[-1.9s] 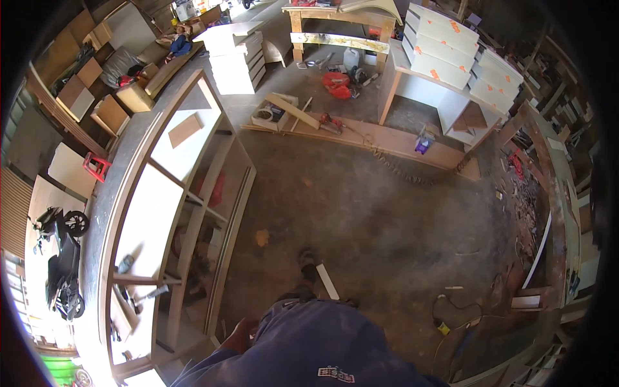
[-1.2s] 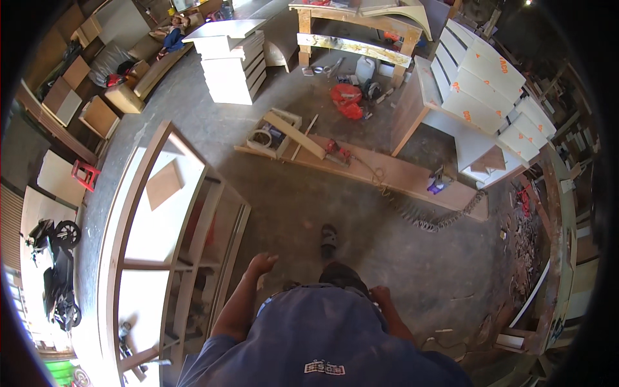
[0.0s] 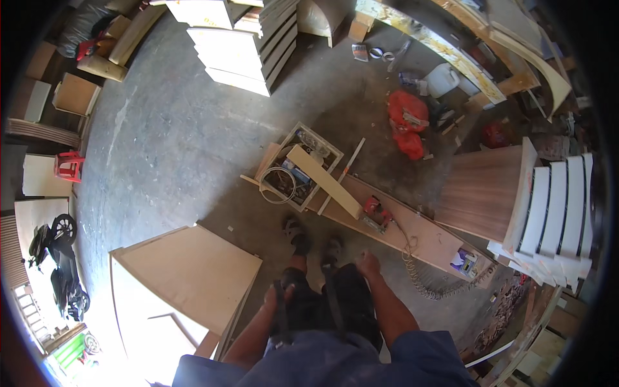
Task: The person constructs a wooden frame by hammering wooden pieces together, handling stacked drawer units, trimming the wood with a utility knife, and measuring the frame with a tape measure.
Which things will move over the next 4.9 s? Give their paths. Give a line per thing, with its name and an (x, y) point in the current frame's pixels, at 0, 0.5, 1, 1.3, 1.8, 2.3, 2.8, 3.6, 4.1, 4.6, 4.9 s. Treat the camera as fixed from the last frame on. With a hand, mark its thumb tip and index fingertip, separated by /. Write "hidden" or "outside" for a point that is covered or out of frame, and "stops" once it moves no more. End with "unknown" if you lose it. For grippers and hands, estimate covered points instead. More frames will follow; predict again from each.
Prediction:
light wooden plank: (325, 181) (326, 177) (341, 156) (347, 175) stops
left hand: (293, 289)/(282, 282) (298, 277)/(278, 272) (293, 274)/(276, 270) (292, 272)/(276, 270) (291, 274)/(275, 271) (284, 263)/(276, 257) (330, 211)/(315, 207) (346, 253)/(341, 247) (421, 309)/(415, 306) (458, 308)/(458, 304) (484, 327)/(482, 324)
right hand: (355, 259)/(362, 253) (325, 190)/(333, 175) (339, 171)/(349, 162) (307, 174)/(312, 164) (312, 215)/(314, 210) (349, 281)/(352, 282) (379, 285)/(376, 286) (346, 339)/(344, 338) (386, 358)/(386, 357) (374, 368)/(374, 366) (410, 363)/(410, 363)

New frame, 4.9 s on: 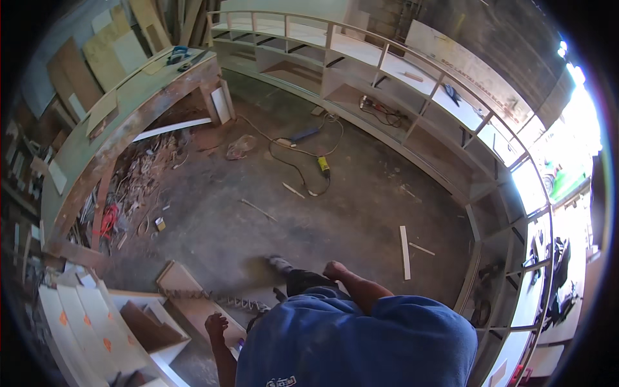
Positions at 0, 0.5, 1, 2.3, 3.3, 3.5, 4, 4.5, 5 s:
stack of three white drawers: (73, 324) (73, 324) (73, 324) (73, 324) (73, 324) (73, 324) (73, 324) (79, 365) (88, 371)
left hand: (218, 313)/(222, 315) (219, 326)/(227, 328) (133, 340)/(137, 336) (59, 346)/(69, 346) (63, 302)/(71, 305) (61, 281)/(69, 286) (50, 279)/(58, 288) (38, 297)/(51, 312) (44, 310)/(53, 319)
right hand: (331, 276)/(330, 274) (271, 223)/(271, 222) (122, 227)/(125, 229) (39, 319)/(42, 322) (44, 309)/(48, 314) (42, 297)/(46, 302) (36, 306)/(40, 312) unknown

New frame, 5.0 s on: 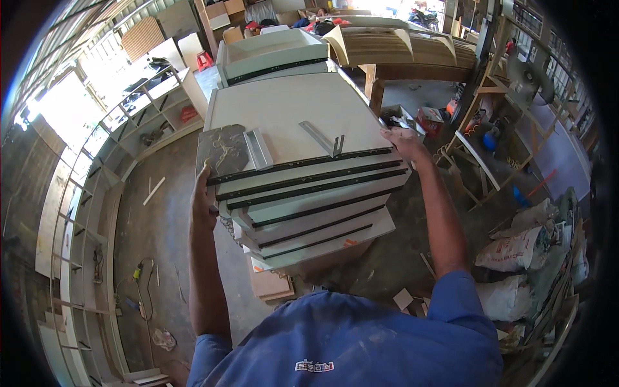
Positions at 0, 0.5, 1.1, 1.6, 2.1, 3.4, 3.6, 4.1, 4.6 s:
stack of three white drawers: (298, 140) (295, 127) (299, 144) (290, 148) (297, 135) (297, 135) (297, 135) (297, 135) hidden
left hand: (206, 168)/(218, 167) (189, 138)/(201, 142) (199, 156)/(210, 156) (193, 185)/(200, 177) (209, 243)/(228, 247) (218, 359)/(223, 366) (197, 337)/(201, 344) (147, 258)/(150, 263) (129, 220)/(130, 225)
right hand: (382, 133)/(389, 140) (385, 110)/(390, 122) (380, 126)/(388, 132) (374, 139)/(380, 136) (392, 124)/(393, 118) (258, 283)/(264, 281) (222, 251)/(225, 249) (162, 208)/(165, 209) (181, 196)/(183, 197)

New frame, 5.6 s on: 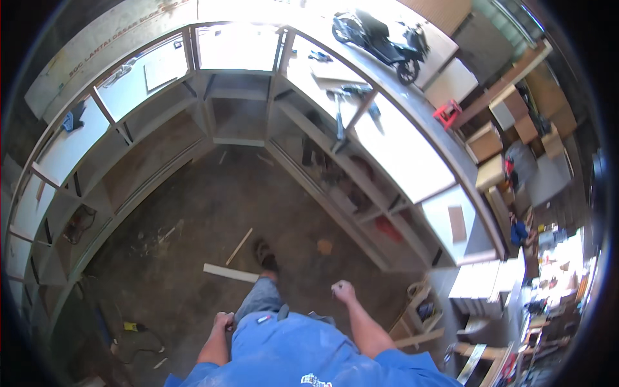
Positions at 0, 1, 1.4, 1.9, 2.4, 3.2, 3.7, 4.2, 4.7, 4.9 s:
orange utility knife: hidden hidden (335, 173) (305, 196) (274, 99) (296, 51) (291, 48) (292, 45) (296, 52) (293, 46)
left hand: (233, 312)/(232, 321) (295, 275)/(276, 284) (291, 270)/(272, 279) (305, 215)/(285, 202) (286, 100)/(291, 103) (286, 36)/(274, 34) (280, 39)/(275, 42) stops
right hand: (333, 287)/(335, 288) (341, 174)/(345, 171) (339, 173)/(344, 170) (317, 194)/(319, 197) (301, 99)/(294, 96) (294, 57)/(297, 55) (288, 53)/(294, 48) (289, 50)/(294, 49) (294, 57)/(299, 55) (291, 51)/(296, 48)

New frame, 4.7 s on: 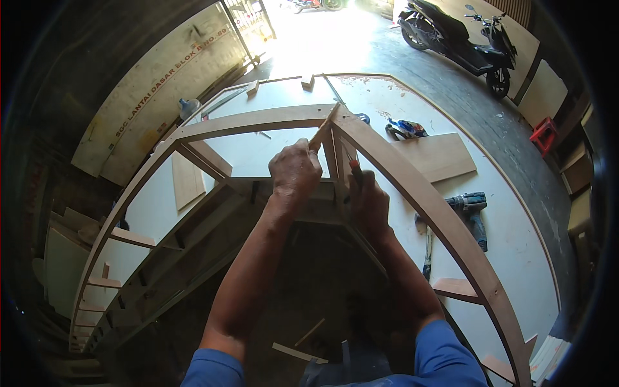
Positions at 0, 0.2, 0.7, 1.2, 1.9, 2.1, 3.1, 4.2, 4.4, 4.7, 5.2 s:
orange utility knife: (354, 165) (346, 151) (343, 143) (360, 226) (375, 144) (366, 143) (362, 148) (348, 124) (348, 126) (353, 126) (351, 133)
thin wooden shim strip: (324, 129) (323, 130) (319, 128) (234, 162) hidden hidden hidden hidden hidden hidden hidden
left hand: (312, 151)/(307, 153) (312, 150)/(307, 153) (306, 148)/(302, 152) (230, 177)/(225, 183) (198, 208)/(196, 212) (174, 149)/(176, 155) (203, 114)/(206, 125) (263, 139)/(258, 129) stops
right hand: (351, 180)/(359, 174) (343, 164)/(352, 156) (339, 158)/(349, 151) (357, 238)/(367, 237) (373, 139)/(377, 140) (362, 129)/(368, 131) (347, 156)/(367, 143) (341, 150)/(357, 134) (342, 150)/(359, 133) (345, 149)/(362, 134) (338, 165)/(361, 150)

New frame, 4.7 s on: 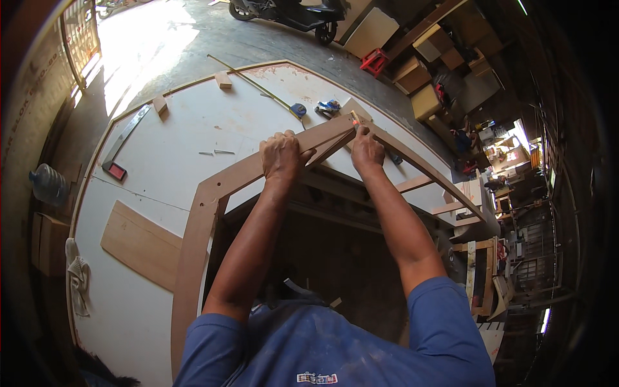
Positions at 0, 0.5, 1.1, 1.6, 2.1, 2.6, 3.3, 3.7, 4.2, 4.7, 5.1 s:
orange utility knife: (358, 124) (361, 130) (359, 124) (357, 125) (359, 125) (360, 126) (385, 141) (368, 133) (371, 183) (373, 210) (378, 225)
left hand: (312, 152)/(291, 145) (315, 151)/(291, 144) (315, 152)/(294, 145) (314, 152)/(293, 145) (314, 152)/(292, 146) (313, 151)/(291, 144) (313, 152)/(288, 145) (283, 153)/(274, 165) (296, 144)/(292, 160) (338, 117)/(328, 111) (314, 86)/(311, 97)
right hand: (360, 141)/(368, 129) (366, 152)/(371, 139) (361, 142)/(368, 132) (359, 139)/(368, 131) (361, 144)/(368, 132) (363, 144)/(369, 131) (385, 136)/(382, 139) (373, 128)/(366, 125) (379, 186)/(370, 176) (379, 218)/(373, 210) (383, 229)/(377, 225)

